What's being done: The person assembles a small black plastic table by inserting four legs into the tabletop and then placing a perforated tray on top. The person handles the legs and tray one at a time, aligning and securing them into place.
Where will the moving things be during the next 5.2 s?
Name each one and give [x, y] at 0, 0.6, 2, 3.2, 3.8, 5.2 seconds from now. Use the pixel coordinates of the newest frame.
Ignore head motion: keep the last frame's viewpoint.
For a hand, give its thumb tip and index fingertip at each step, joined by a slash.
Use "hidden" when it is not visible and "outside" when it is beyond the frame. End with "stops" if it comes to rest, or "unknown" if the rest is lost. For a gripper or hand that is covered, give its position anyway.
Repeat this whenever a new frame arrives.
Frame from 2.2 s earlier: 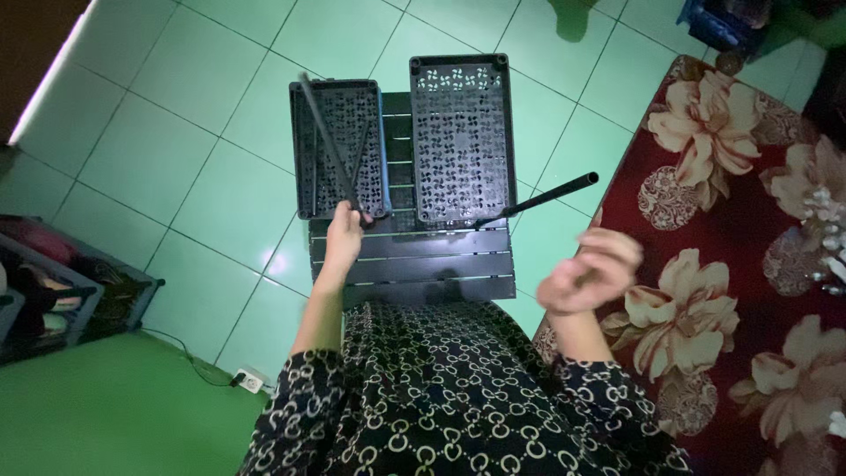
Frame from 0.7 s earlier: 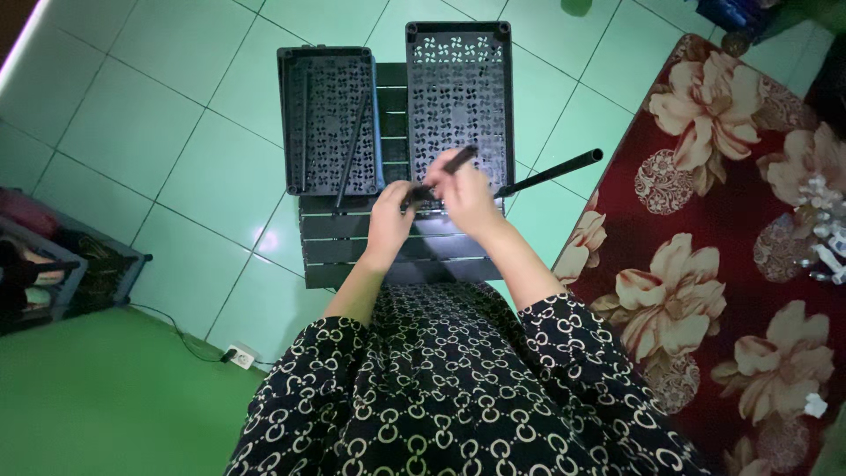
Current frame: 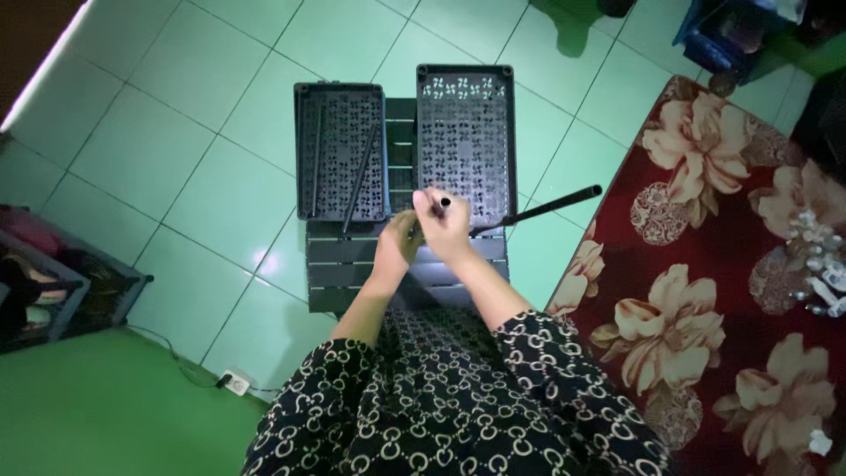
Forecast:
black perforated tray rack: [465, 145] [466, 142] [457, 147] [463, 147] [472, 161] [475, 203]
black plastic leg tube: [436, 209] [444, 213] [416, 219] [522, 54] stops
black plastic leg tube: [555, 204] [555, 204] [548, 211] [427, 27] stops
left hand: [422, 229]/[420, 212] [423, 231]/[426, 220] [430, 203]/[422, 224] [415, 203]/[409, 177] [456, 236]/[437, 211] [433, 266]/[435, 251]
right hand: [416, 193]/[428, 213] [423, 198]/[437, 222] [537, 194]/[533, 218] [505, 246]/[506, 241] [504, 233]/[500, 227] [535, 238]/[517, 233]

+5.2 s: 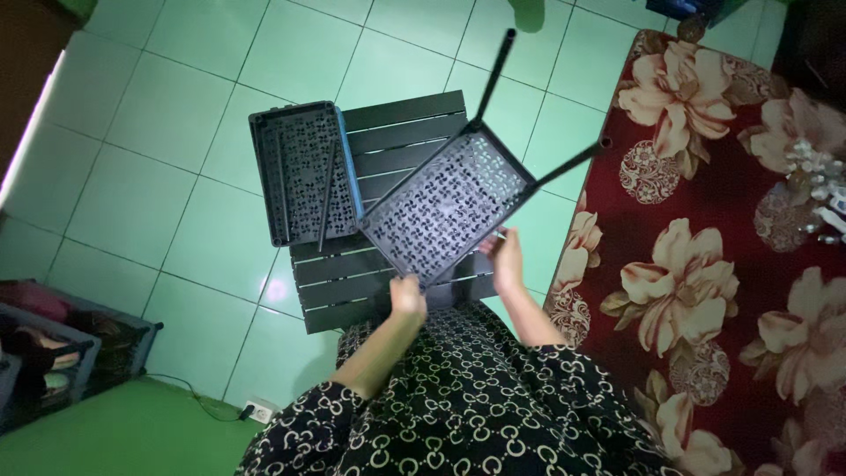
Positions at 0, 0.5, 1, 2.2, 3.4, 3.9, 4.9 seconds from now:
black perforated tray rack: [447, 205] [440, 183] [422, 168] [362, 168] stops
black plastic leg tube: [326, 196] [326, 196] [326, 196] [326, 196] [340, 213] [294, 235] [323, 281]
left hand: [416, 276]/[416, 260] [382, 251]/[363, 245] [389, 247]/[367, 223] [340, 263]/[305, 249] [325, 219]/[337, 205] [289, 258]/[300, 247] [283, 304]/[296, 292]
right hand: [510, 228]/[492, 227] [475, 206]/[485, 180] [463, 224]/[483, 201] [382, 251]/[373, 240] [338, 264]/[344, 258] [283, 280]/[294, 268] [295, 293]/[310, 279]

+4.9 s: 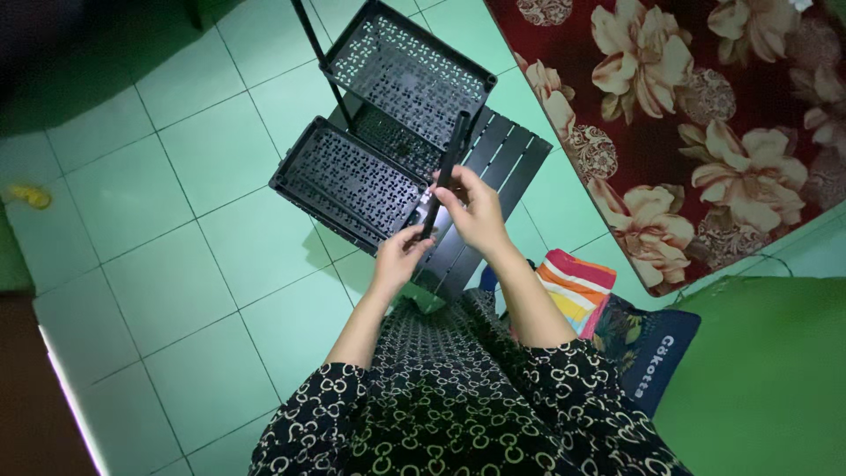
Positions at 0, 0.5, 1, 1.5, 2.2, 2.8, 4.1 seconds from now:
black perforated tray rack: [407, 77] [407, 77] [407, 77] [407, 77] [407, 77] [479, 35] [479, 54]
black plastic leg tube: [446, 175] [469, 188] [477, 191] [475, 188] [512, 139] [584, 13] outside
left hand: [430, 244]/[430, 230] [432, 246]/[432, 222] [437, 248]/[435, 229] [440, 240]/[433, 223] [473, 198]/[469, 177] [535, 160]/[507, 124] [551, 120]/[534, 80]
right hand: [438, 190]/[438, 172] [470, 183]/[509, 139] [483, 183]/[530, 142] [488, 185]/[536, 135] [505, 137]/[502, 136] [574, 14]/[577, 11] [577, 8]/outside

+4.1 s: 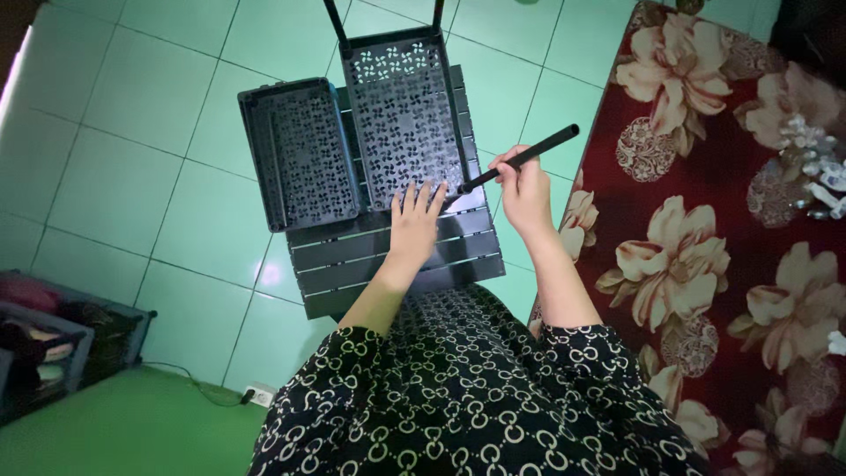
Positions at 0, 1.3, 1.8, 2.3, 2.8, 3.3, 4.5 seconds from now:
black plastic leg tube: [518, 159] [488, 173] [494, 172] [490, 164] [491, 162] [485, 166] [467, 152]
left hand: [433, 225]/[443, 184] [429, 221]/[444, 183] [429, 220]/[443, 185] [424, 220]/[442, 181] [425, 215]/[442, 179] [434, 226]/[434, 180] [238, 315]/[232, 294]
right hand: [503, 165]/[508, 157] [489, 145]/[488, 165] [489, 146]/[492, 175] [482, 142]/[488, 166] [480, 137]/[488, 169] [475, 146]/[487, 142] [278, 191]/[291, 193]

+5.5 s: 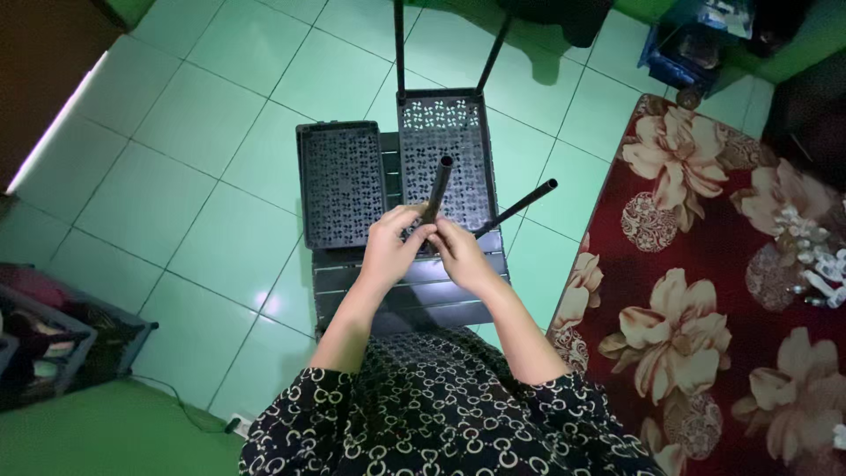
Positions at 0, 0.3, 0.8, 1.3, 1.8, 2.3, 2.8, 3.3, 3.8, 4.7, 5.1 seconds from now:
black plastic leg tube: [436, 198] [442, 210] [419, 196] [414, 195] [411, 188] [432, 198] [399, 199] [408, 212] stops
left hand: [430, 227]/[428, 209] [436, 235]/[433, 216] [432, 222]/[431, 205] [418, 195]/[419, 188] [427, 212]/[412, 183] [414, 206]/[420, 197] [411, 221]/[412, 216] [411, 226]/[413, 217] [425, 213]/[411, 214] [416, 203]/[414, 222] [416, 202]/[414, 223]
right hand: [431, 238]/[434, 233] [436, 243]/[432, 230] [436, 249]/[432, 239] [442, 238]/[433, 246] [436, 253]/[436, 226] [445, 228]/[442, 189] [455, 245]/[452, 228] [455, 240]/[450, 233] stops

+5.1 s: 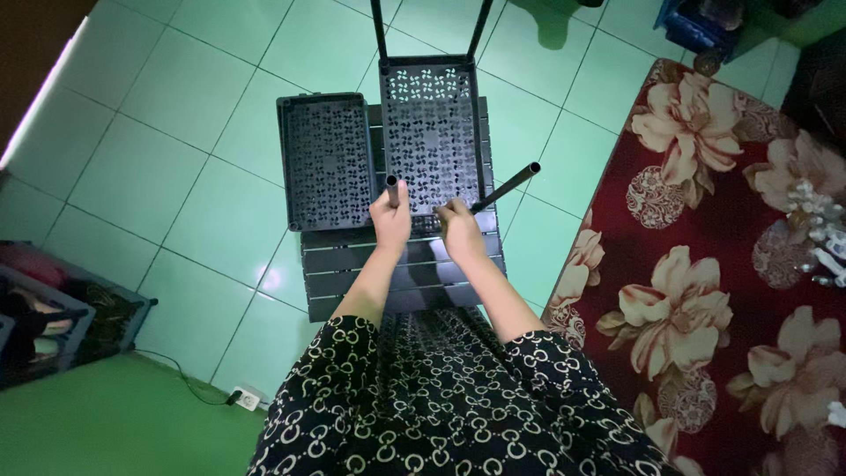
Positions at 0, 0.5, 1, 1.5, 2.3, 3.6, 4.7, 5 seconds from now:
black plastic leg tube: [478, 28] [478, 28] [478, 28] [478, 28] [478, 28] [478, 28] [489, 134] [491, 138]
black plastic leg tube: [379, 29] [379, 29] [379, 29] [379, 29] [379, 29] [379, 29] [355, 140] [355, 142]
black plastic leg tube: [506, 186] [506, 186] [506, 186] [502, 187] [505, 167] [504, 184] [493, 316] [493, 316]
black plastic leg tube: [393, 194] [391, 189] [387, 188] [388, 191] [389, 172] [394, 187] [392, 347] [392, 347]
left hand: [404, 183]/[403, 206] [408, 187]/[401, 210] [406, 180]/[398, 188] [399, 174]/[394, 200] [408, 161]/[402, 171] [407, 176]/[406, 181] [367, 88]/[363, 129] [371, 94]/[367, 133]
right hand: [442, 219]/[437, 211] [441, 221]/[438, 214] [493, 205]/[518, 192] [493, 170]/[487, 194] [487, 157]/[492, 169] [508, 162]/[503, 169] [476, 94]/[476, 117] [480, 97]/[481, 131]

